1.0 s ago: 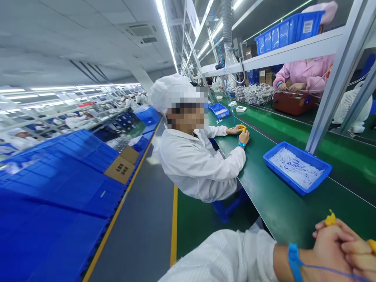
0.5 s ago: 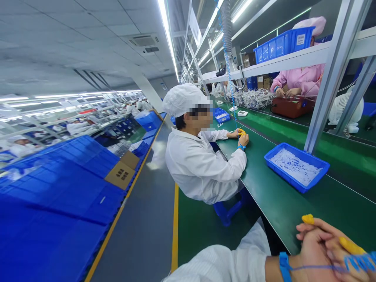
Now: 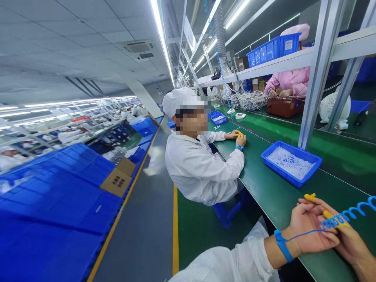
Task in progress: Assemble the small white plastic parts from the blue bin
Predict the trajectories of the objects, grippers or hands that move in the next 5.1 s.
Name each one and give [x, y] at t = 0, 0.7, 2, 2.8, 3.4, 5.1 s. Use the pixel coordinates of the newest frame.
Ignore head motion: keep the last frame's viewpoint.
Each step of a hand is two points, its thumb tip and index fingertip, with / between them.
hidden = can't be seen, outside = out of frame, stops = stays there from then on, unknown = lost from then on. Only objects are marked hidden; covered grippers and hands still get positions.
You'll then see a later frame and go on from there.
left hand: [315, 209]/[320, 211] [319, 207]/[328, 211] [313, 218]/[310, 222] [302, 194]/[312, 199] [301, 194]/[311, 199] [319, 208]/[331, 202]
right hand: [323, 215]/[315, 201] [331, 203]/[312, 199] [328, 210]/[308, 201] [318, 205]/[314, 195] [323, 201]/[317, 197] unknown

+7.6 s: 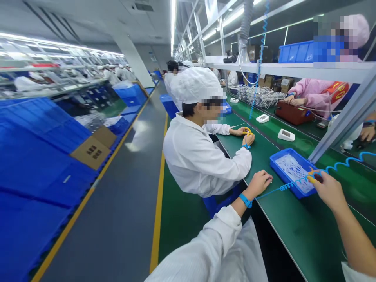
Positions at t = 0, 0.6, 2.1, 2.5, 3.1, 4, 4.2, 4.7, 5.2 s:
white plastic connector with tubes: hidden [298, 197] [331, 241] [311, 210] [314, 213] [314, 211] [315, 212] [311, 209] [310, 212]
short white plastic tube: hidden [307, 212] hidden [314, 212] hidden hidden hidden hidden hidden
left hand: [272, 182]/[274, 180] [297, 195]/[295, 194] [334, 240]/[332, 240] [313, 213]/[307, 208] [314, 217]/[309, 211] [309, 214]/[308, 212] [309, 214]/[309, 215] [314, 215]/[312, 214] [313, 215]/[312, 209]
right hand: [310, 181]/[312, 180] [313, 216]/[311, 211] [325, 217]/[325, 211] [326, 222]/[328, 214] unknown

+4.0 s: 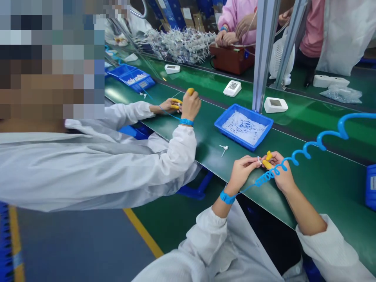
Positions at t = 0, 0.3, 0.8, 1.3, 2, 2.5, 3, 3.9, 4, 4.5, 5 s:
white plastic connector with tubes: [260, 161] [260, 162] [258, 160] [259, 162] [267, 169] [288, 236] outside outside outside outside outside
left hand: [260, 163]/[261, 161] [261, 163]/[261, 163] [263, 163]/[263, 162] [261, 164]/[262, 158] [270, 173]/[270, 166] [286, 228]/[288, 223] [340, 277]/[330, 265] [287, 200]/[273, 185] [284, 198]/[270, 184] [249, 177]/[245, 168] [224, 159]/[224, 150]
right hand: [262, 163]/[266, 161] [261, 163]/[265, 161] [263, 165]/[267, 163] [266, 164]/[272, 157] [275, 175]/[279, 168] [289, 233]/[283, 226] [340, 278]/[332, 266] outside outside [374, 261]/[366, 244] unknown

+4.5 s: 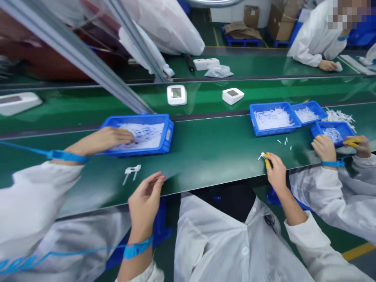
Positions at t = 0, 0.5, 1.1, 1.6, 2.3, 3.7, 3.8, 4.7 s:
white plastic connector with tubes: [262, 156] [271, 150] [281, 142] [252, 148] [252, 148] hidden hidden hidden
white plastic connector with tubes: [128, 172] [128, 172] [158, 167] [192, 158] [189, 154] [176, 153] stops
left hand: [162, 179]/[160, 174] [127, 183]/[121, 174] [156, 169]/[156, 166] [190, 162]/[189, 159] [138, 130]/[141, 124] [166, 157]/[170, 155] [167, 157]/[171, 156] [169, 158]/[176, 158]

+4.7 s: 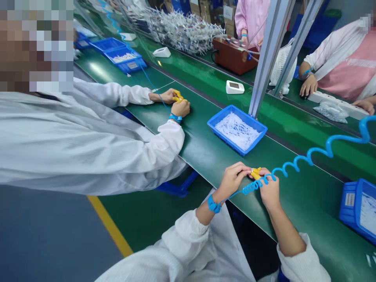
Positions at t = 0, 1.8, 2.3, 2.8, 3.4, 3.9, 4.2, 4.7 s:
white plastic connector with tubes: [253, 171] hidden hidden [313, 231] [313, 231] hidden hidden hidden
white plastic connector with tubes: [236, 167] [236, 167] [236, 167] [236, 167] [238, 170] [247, 169] [258, 161] [259, 160]
white plastic connector with tubes: hidden [241, 171] [241, 171] [241, 171] [237, 168] [235, 167] stops
left hand: [249, 170]/[252, 173] [246, 201]/[261, 185] [230, 233]/[244, 245] [231, 239]/[237, 234] [234, 170]/[238, 164] [235, 170]/[235, 164] [233, 153]/[235, 144] [245, 144]/[246, 144]

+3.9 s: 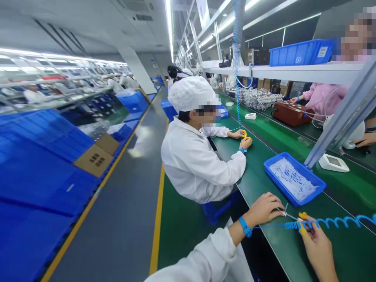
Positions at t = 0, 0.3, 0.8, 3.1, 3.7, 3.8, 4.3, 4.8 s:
white plastic connector with tubes: [298, 222] [313, 217] [314, 216] [312, 246] [302, 233] stops
short white plastic tube: hidden hidden hidden [288, 232] [295, 225] stops
left hand: [286, 217]/[284, 210] [288, 197]/[289, 189] [296, 191]/[297, 191] [292, 238]/[293, 237] [301, 230]/[299, 233] [301, 229]/[299, 232] [300, 230]/[299, 235] [300, 232]/[300, 237]
right hand: [297, 224]/[300, 216] [312, 221]/[313, 213] [316, 221]/[315, 212] [310, 246]/[313, 240] [304, 234]/[303, 233] stops

